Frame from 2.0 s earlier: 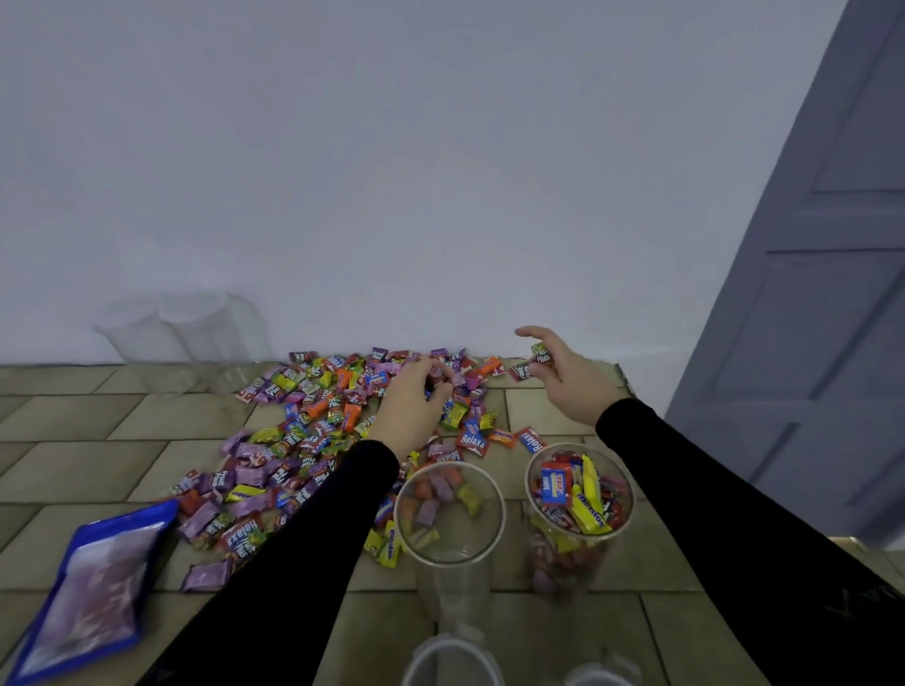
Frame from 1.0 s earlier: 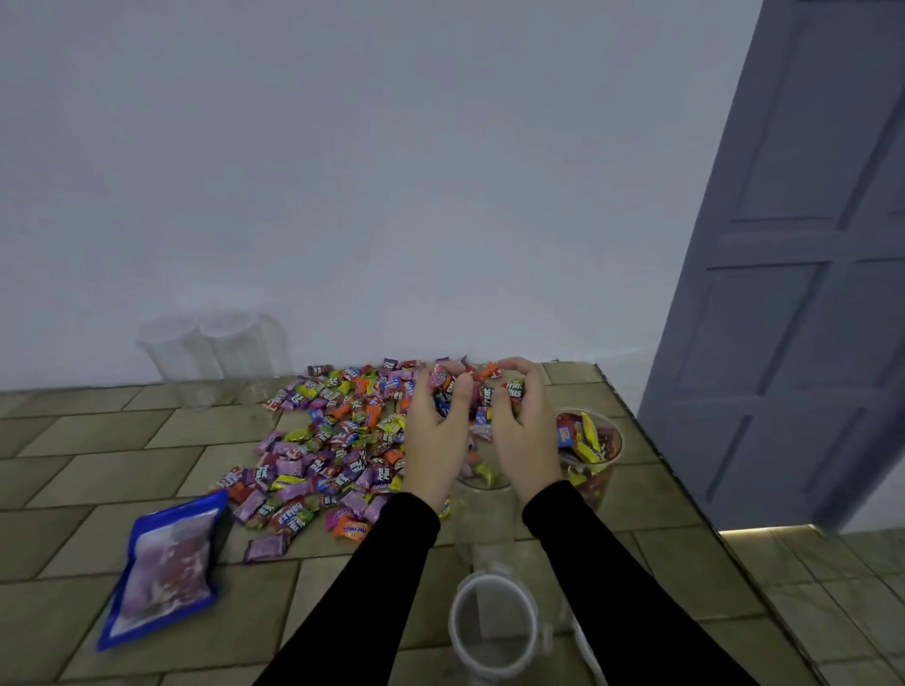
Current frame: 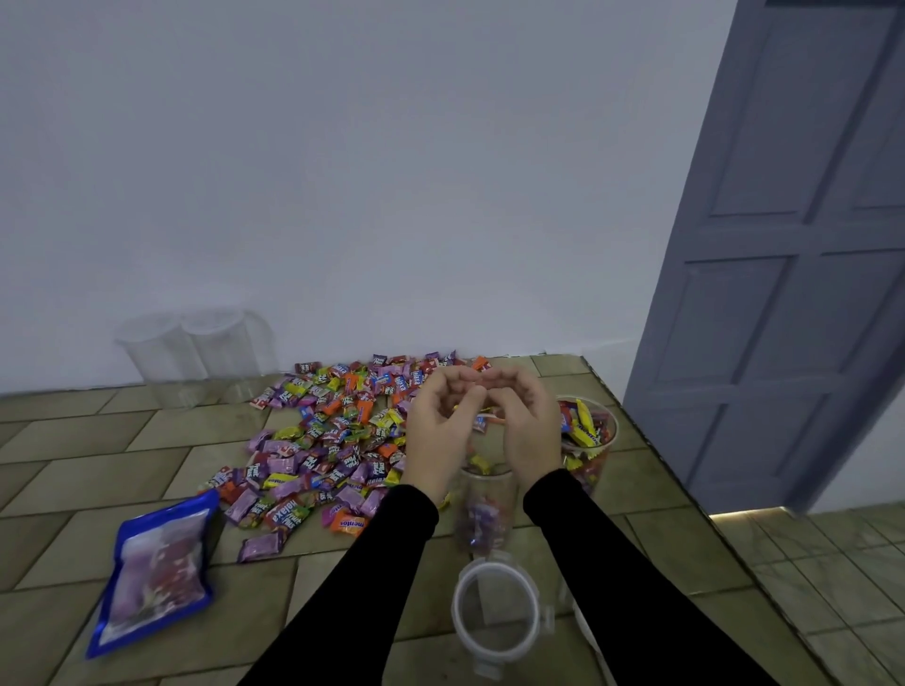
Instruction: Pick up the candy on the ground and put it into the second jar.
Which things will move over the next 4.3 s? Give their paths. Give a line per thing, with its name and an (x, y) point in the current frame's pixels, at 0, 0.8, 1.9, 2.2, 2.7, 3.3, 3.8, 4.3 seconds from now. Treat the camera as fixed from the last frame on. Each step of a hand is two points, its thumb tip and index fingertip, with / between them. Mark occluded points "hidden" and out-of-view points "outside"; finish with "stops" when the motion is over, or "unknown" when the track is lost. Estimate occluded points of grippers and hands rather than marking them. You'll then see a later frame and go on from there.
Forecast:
handful of wrapped candies: hidden hidden hidden hidden (439, 411) (443, 383) (448, 331) (452, 359)
handful of wrapped candies: hidden hidden hidden hidden (474, 406) (492, 374) (485, 312) (494, 337)
left hand: (477, 387)/(480, 379) (472, 375)/(470, 380) (475, 412)/(469, 390) (476, 404)/(455, 392) (457, 406)/(451, 404) (443, 383)/(450, 378) (445, 329)/(449, 319) (461, 355)/(465, 350)
right hand: (490, 391)/(478, 381) (545, 327)/(539, 334) (483, 414)/(468, 385) (475, 401)/(458, 383) (469, 412)/(467, 400) (491, 374)/(488, 373) (487, 310)/(484, 309) (497, 333)/(489, 331)

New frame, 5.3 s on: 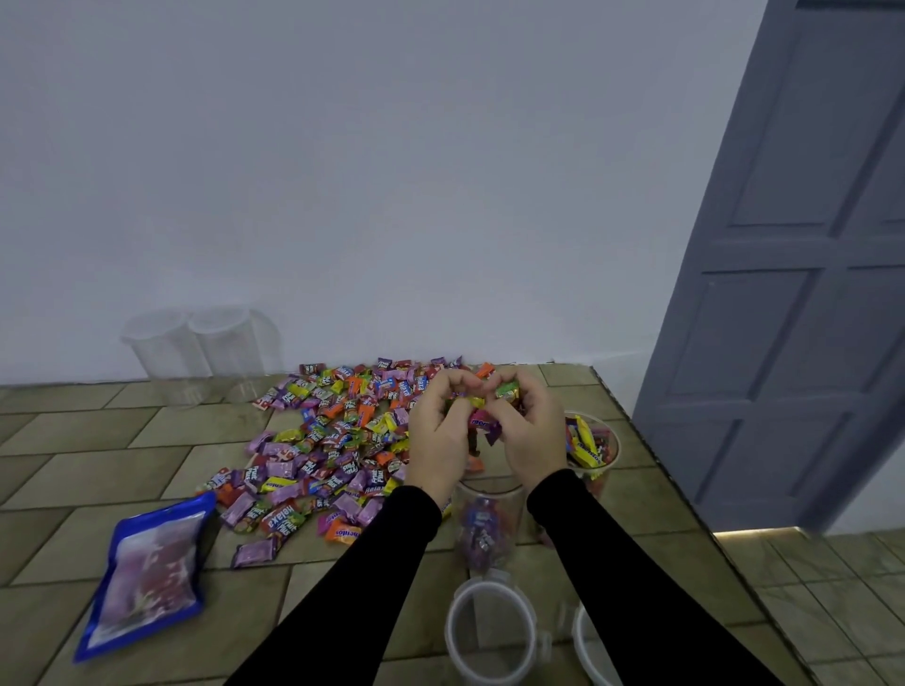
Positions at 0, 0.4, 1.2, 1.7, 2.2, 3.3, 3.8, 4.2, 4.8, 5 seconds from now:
handful of wrapped candies: hidden hidden hidden hidden hidden (287, 500) (283, 483) (294, 415) (436, 371) (455, 382)
handful of wrapped candies: hidden hidden hidden hidden hidden (345, 487) (356, 451) (372, 376) (512, 364) (526, 382)
left hand: (468, 402)/(484, 389) (469, 398)/(480, 379) (409, 391)/(422, 389) (304, 485)/(285, 463) (320, 505)/(301, 475) (306, 492)/(302, 485) (304, 474)/(295, 464) (323, 401)/(315, 394) (460, 359)/(457, 361) (481, 368)/(478, 371)
right hand: (487, 399)/(483, 393) (491, 395)/(486, 361) (448, 394)/(447, 402) (346, 489)/(345, 482) (328, 507)/(346, 475) (325, 481)/(334, 483) (335, 441)/(338, 445) (346, 359)/(342, 367) (497, 339)/(489, 346) (503, 360)/(497, 369)

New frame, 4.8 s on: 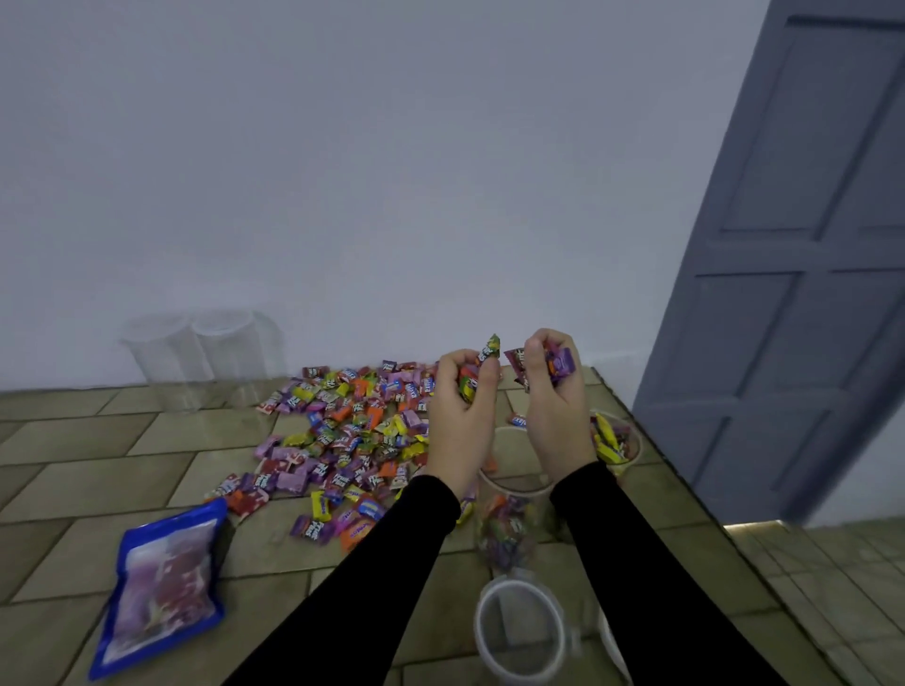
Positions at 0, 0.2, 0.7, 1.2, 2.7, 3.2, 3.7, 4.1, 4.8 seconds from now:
handful of wrapped candies: (475, 371) (495, 381) (493, 392) (488, 395) (502, 495) stops
handful of wrapped candies: (546, 364) (557, 381) (547, 395) (516, 413) hidden hidden hidden hidden hidden
left hand: (492, 359)/(487, 361) (513, 368)/(509, 371) (514, 385)/(517, 382) (505, 397)/(508, 394) (491, 430)/(467, 378) (494, 448)/(478, 393) (483, 411)/(465, 376) (462, 393)/(453, 374) (425, 389)/(435, 376)
right hand: (531, 339)/(523, 346) (534, 360)/(529, 369) (522, 375)/(520, 387) (504, 378)/(502, 390) (497, 383)/(498, 375) unknown

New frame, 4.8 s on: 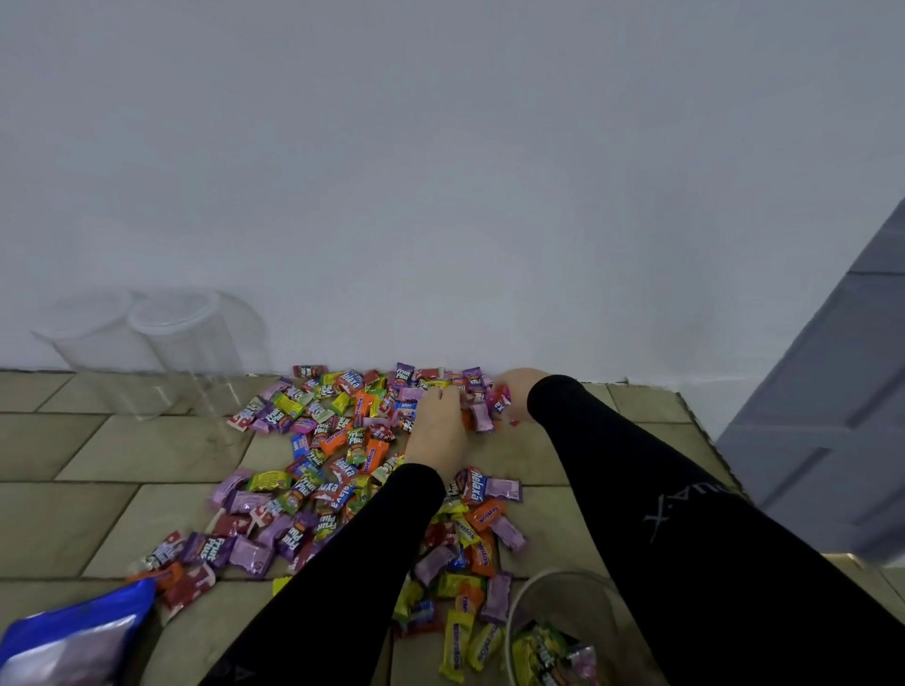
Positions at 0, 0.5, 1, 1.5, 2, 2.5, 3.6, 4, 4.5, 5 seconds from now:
handful of wrapped candies: (450, 407) (470, 398) (482, 393) (506, 425) (532, 517) (567, 566) (523, 581) (516, 573) hidden hidden
handful of wrapped candies: (501, 397) (509, 381) (523, 366) (587, 392) (635, 496) (630, 525) (604, 557) (561, 644) stops
left hand: (444, 417)/(459, 396) (459, 395)/(475, 373) (475, 386)/(488, 362) (500, 418)/(517, 388) (532, 513)/(542, 481) (563, 538)/(602, 541) (562, 536)/(584, 579) (552, 530)/(583, 537) (465, 513)/(500, 505) (327, 594)/(300, 535)
right hand: (505, 415)/(500, 395) (510, 401)/(504, 373) (512, 387)/(508, 358) (572, 405)/(571, 370) (627, 517)/(633, 494) (619, 555)/(615, 535) (609, 587)/(596, 615) (608, 573)/(581, 565) (528, 557)/(508, 534) (348, 598)/(348, 553)

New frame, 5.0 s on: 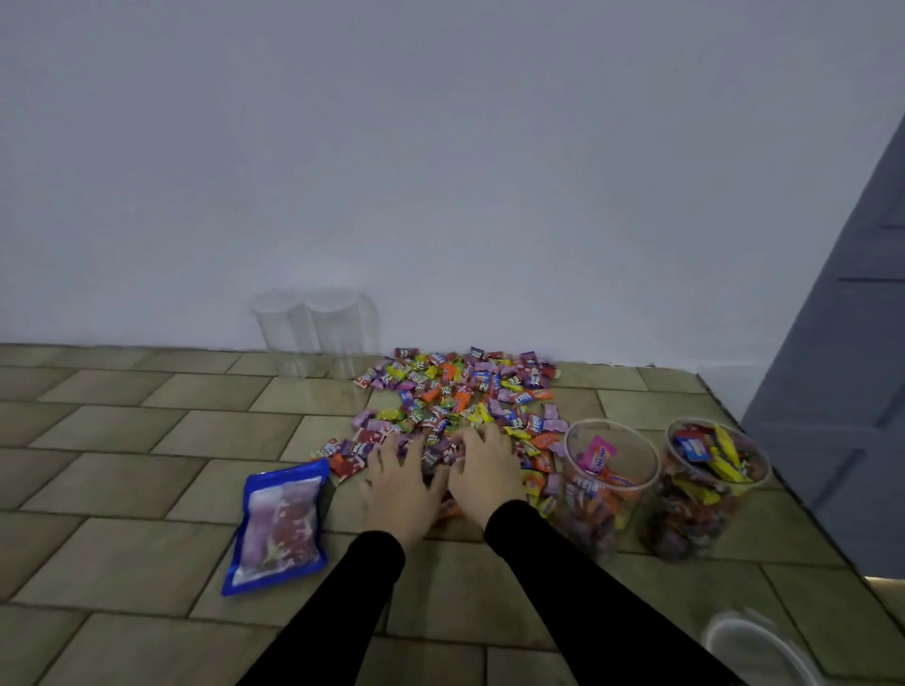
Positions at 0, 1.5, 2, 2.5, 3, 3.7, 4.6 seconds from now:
handful of wrapped candies: hidden (409, 461) (429, 386) (557, 365) (585, 384) (580, 404) hidden
handful of wrapped candies: hidden (461, 442) (486, 367) (639, 346) (631, 371) (616, 417) (605, 462)
left hand: (443, 460)/(421, 431) (418, 457)/(418, 453) (437, 380)/(440, 371) (565, 355)/(570, 345) (592, 375)/(603, 370) (597, 374)/(608, 395) (621, 417)/(626, 429)
right hand: (458, 458)/(454, 438) (459, 434)/(445, 424) (485, 359)/(467, 345) (630, 340)/(631, 316) (627, 366)/(622, 345) (615, 395)/(615, 399) (634, 396)/(609, 390)

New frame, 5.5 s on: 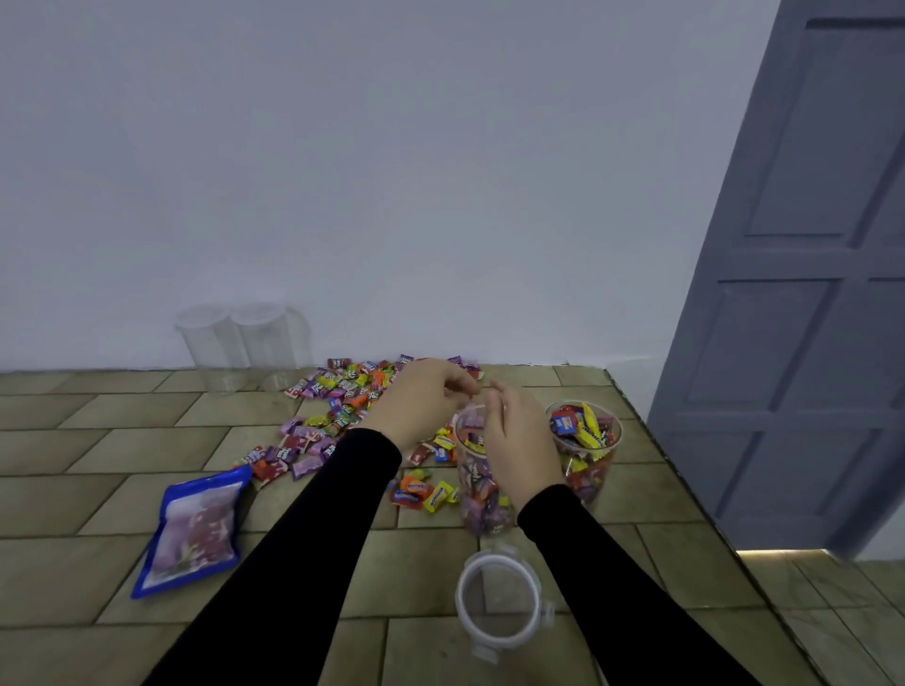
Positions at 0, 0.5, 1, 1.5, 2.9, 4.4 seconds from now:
handful of wrapped candies: hidden hidden hidden (342, 459) (410, 372) (478, 438)
handful of wrapped candies: hidden hidden hidden (379, 465) (454, 364) (501, 435)
left hand: (466, 392)/(478, 395) (370, 459)/(357, 430) (359, 471)/(359, 439) (344, 469)/(351, 457) (421, 370)/(413, 353) (478, 413)/(481, 391)
right hand: (492, 389)/(488, 377) (376, 446)/(370, 434) (379, 474)/(392, 438) (372, 468)/(374, 451) (458, 362)/(453, 365) (504, 416)/(491, 397)

